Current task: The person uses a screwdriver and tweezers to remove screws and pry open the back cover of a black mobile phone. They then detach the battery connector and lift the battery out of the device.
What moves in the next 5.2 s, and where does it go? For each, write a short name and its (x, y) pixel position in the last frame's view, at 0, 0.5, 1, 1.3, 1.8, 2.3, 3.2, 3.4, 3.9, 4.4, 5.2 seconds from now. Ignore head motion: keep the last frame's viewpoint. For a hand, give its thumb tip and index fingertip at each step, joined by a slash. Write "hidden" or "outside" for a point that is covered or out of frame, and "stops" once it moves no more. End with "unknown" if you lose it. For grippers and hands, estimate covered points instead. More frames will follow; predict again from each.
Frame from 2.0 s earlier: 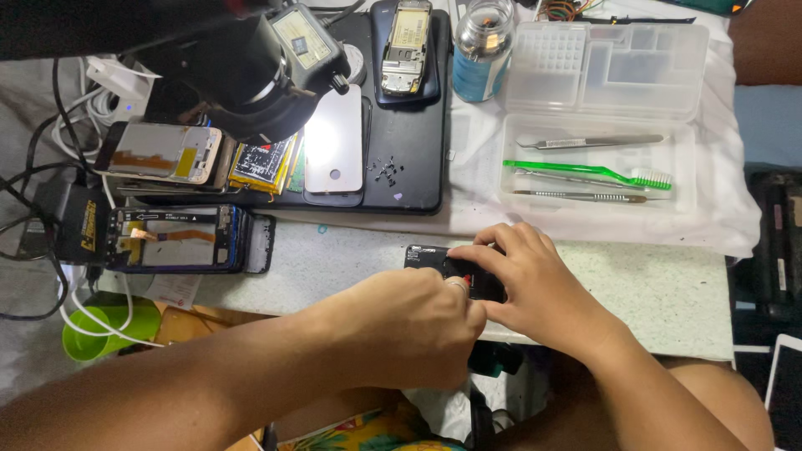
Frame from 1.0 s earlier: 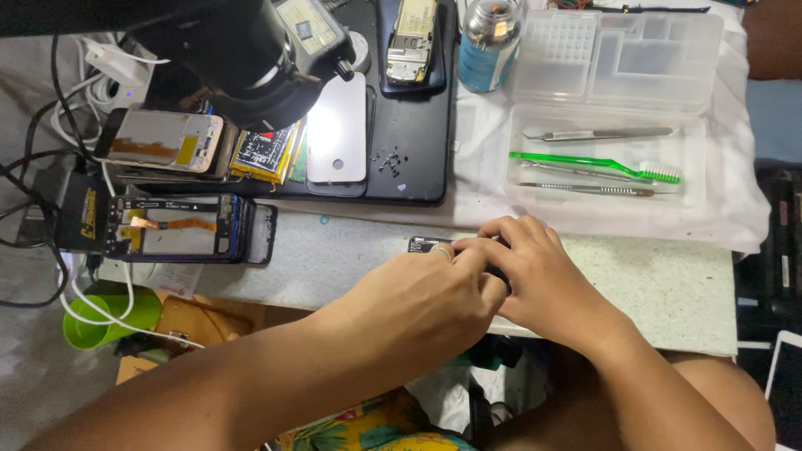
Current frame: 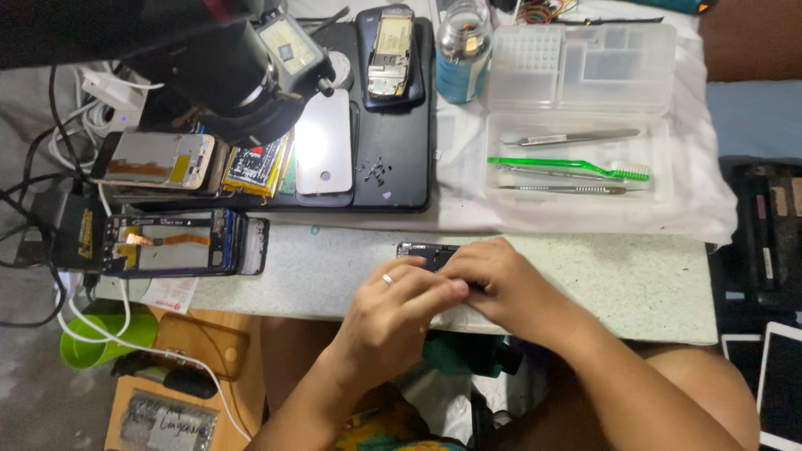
black mobile phone: (446, 267) (446, 267) (446, 267) (446, 267) (446, 267) (446, 267) (446, 267) (446, 267) (434, 270) (444, 260) (426, 227)
precision screwdriver with red cap: hidden hidden hidden (416, 292) (413, 284) (406, 281) (362, 268) (361, 266) (350, 263) (340, 294) (400, 280)
left hand: (440, 303)/(459, 279) (436, 297)/(439, 267) (436, 302)/(429, 275) (433, 297)/(419, 266) (439, 292)/(411, 258) (428, 287)/(388, 254) (383, 277)/(318, 247) (384, 274)/(319, 241) (375, 267)/(311, 234) (372, 289)/(357, 248) (425, 266)/(417, 256)
right hand: (450, 292)/(443, 282) (451, 287)/(451, 274) (447, 290)/(446, 278) (450, 306)/(441, 285) (445, 305)/(443, 286) (448, 304)/(441, 285) (419, 207)/(419, 197) (389, 175)/(387, 165) (449, 314)/(444, 244) (440, 300)/(447, 218) (483, 228)/(449, 223)

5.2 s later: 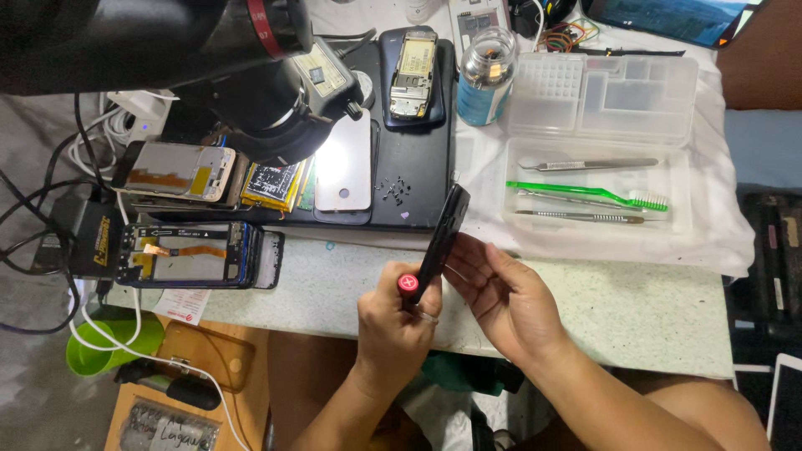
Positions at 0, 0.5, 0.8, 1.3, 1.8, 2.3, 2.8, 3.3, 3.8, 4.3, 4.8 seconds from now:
black mobile phone: (440, 243) (476, 260) (402, 259) (365, 244) (405, 244) (446, 279) stops
precision screwdriver with red cap: (411, 296) (447, 341) (350, 321) (339, 305) (364, 311) (351, 304) (365, 313) (361, 289) (364, 287) (417, 299) (395, 285)
black phone battery with red logo: hidden hidden (400, 271) (361, 259) (404, 259) (457, 284) (456, 280) stops
left hand: (437, 282)/(429, 272) (448, 311)/(451, 282) (390, 299)/(384, 279) (348, 278)/(345, 273) (391, 286)/(383, 280) (316, 271)/(360, 263) (315, 278)/(373, 290) (368, 290)/(355, 274) (367, 293)/(329, 279) (429, 305)/(409, 303) (386, 289)/(363, 281)
right hand: (496, 245)/(460, 239) (501, 238)/(468, 227) (491, 238)/(465, 228) (423, 179)/(429, 174) (438, 270)/(445, 206) (464, 266)/(439, 246) (483, 322)/(485, 250) (475, 319)/(482, 247) (493, 307)/(487, 251) (496, 306)/(490, 252) (485, 310)/(488, 253)

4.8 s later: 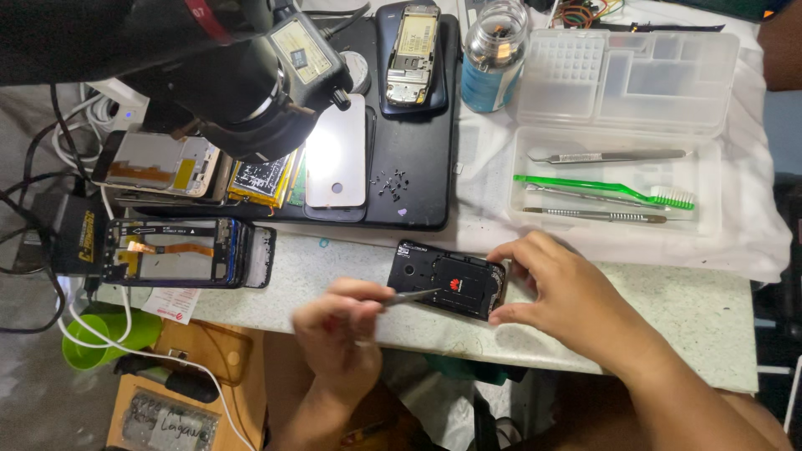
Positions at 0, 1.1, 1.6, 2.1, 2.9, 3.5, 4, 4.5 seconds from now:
black mobile phone: (446, 281) (432, 323) (477, 325) (464, 291) stops
precision screwdriver with red cap: (386, 302) (356, 284) (342, 303) (365, 300) (389, 327) (382, 325) (391, 306) (392, 327)
black phone battery with red logo: (456, 284) (439, 335) (470, 330) (456, 292) (460, 295) (460, 295) (469, 277) (445, 326)
left hand: (376, 306)/(351, 298) (339, 275)/(316, 268) (320, 284)/(293, 263) (366, 307)/(331, 295) (412, 326)/(385, 334) (376, 328)/(351, 342) (374, 311)/(354, 314) (429, 347)/(423, 316)
right hand: (488, 323)/(492, 258) (470, 384)/(425, 320) (479, 382)/(465, 288) (466, 335)/(457, 265) (467, 332)/(452, 270) (468, 331)/(450, 269) (481, 281)/(457, 260) (462, 323)/(447, 304)

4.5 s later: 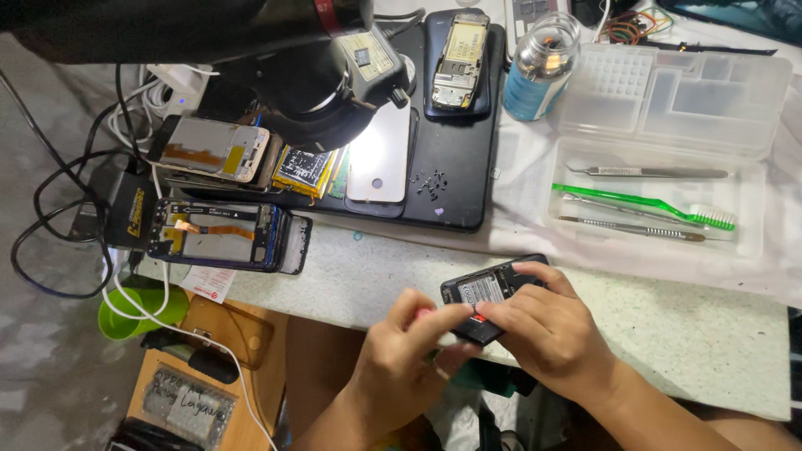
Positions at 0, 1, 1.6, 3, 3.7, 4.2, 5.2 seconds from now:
black mobile phone: (496, 293) (496, 293) (509, 296) (529, 282) (528, 276) (529, 274) (548, 288)
precision screwdriver with red cap: (426, 322) hidden (399, 283) (405, 283) stops
black phone battery with red logo: (477, 326) (301, 166) (309, 165) stops
left hand: (461, 345)/(457, 313) (298, 199)/(300, 170) (385, 280)/(372, 271) (404, 291)/(374, 284) stops
right hand: (493, 325)/(482, 304) (578, 241)/(590, 234) (534, 333)/(517, 253) (554, 322)/(542, 249) (583, 310)/(546, 234) (585, 311)/(543, 238) (571, 329)/(573, 259)

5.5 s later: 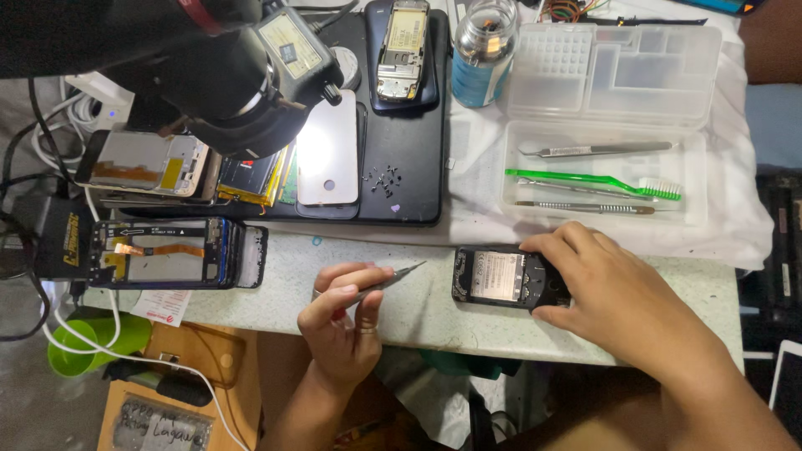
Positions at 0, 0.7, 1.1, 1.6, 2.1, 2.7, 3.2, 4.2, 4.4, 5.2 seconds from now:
precision screwdriver with red cap: (375, 287) (426, 261) (453, 258) hidden hidden hidden hidden hidden hidden hidden
left hand: (379, 293)/(348, 288) (438, 259)/(425, 245) (457, 261)/(470, 239) (462, 248)/(482, 231) (448, 273)/(494, 247) (463, 267)/(482, 254) (477, 262)/(486, 246) (492, 261)/(498, 235) (491, 257)/(494, 227) (482, 254)/(490, 232)
right hand: (538, 316)/(532, 244) (487, 311)/(485, 243) (490, 316)/(478, 248) (489, 318)/(474, 248) (490, 320)/(472, 252) (493, 319)/(482, 262) (496, 316)/(486, 261) (493, 317)/(491, 259) (488, 313)/(490, 254) (492, 312)/(485, 250)

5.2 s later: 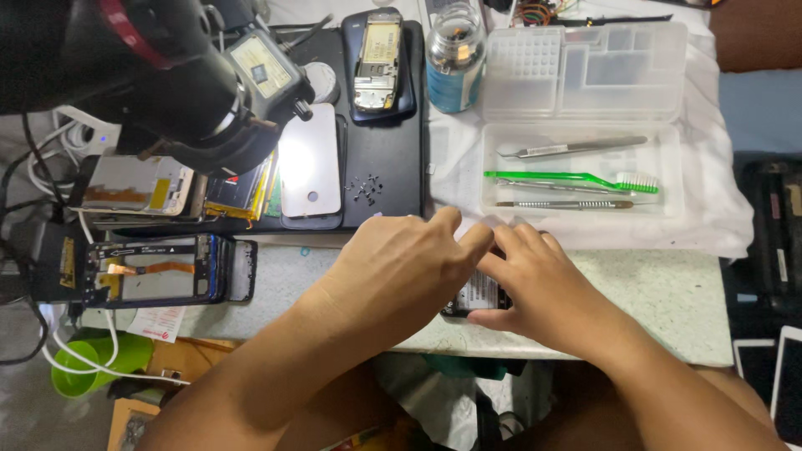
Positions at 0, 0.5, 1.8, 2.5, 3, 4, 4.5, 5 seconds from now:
precision screwdriver with red cap: hidden hidden (389, 288) (402, 304) (407, 300) (419, 292) stops
left hand: (453, 262)/(459, 240) (448, 262)/(454, 242) (400, 294)/(372, 264) (410, 311)/(402, 292) (417, 323)/(454, 291) (441, 307)/(433, 277) (444, 313)/(424, 271) (432, 304)/(412, 274)
right hand: (473, 318)/(463, 257) (475, 316)/(463, 255) (467, 323)/(449, 249) stops

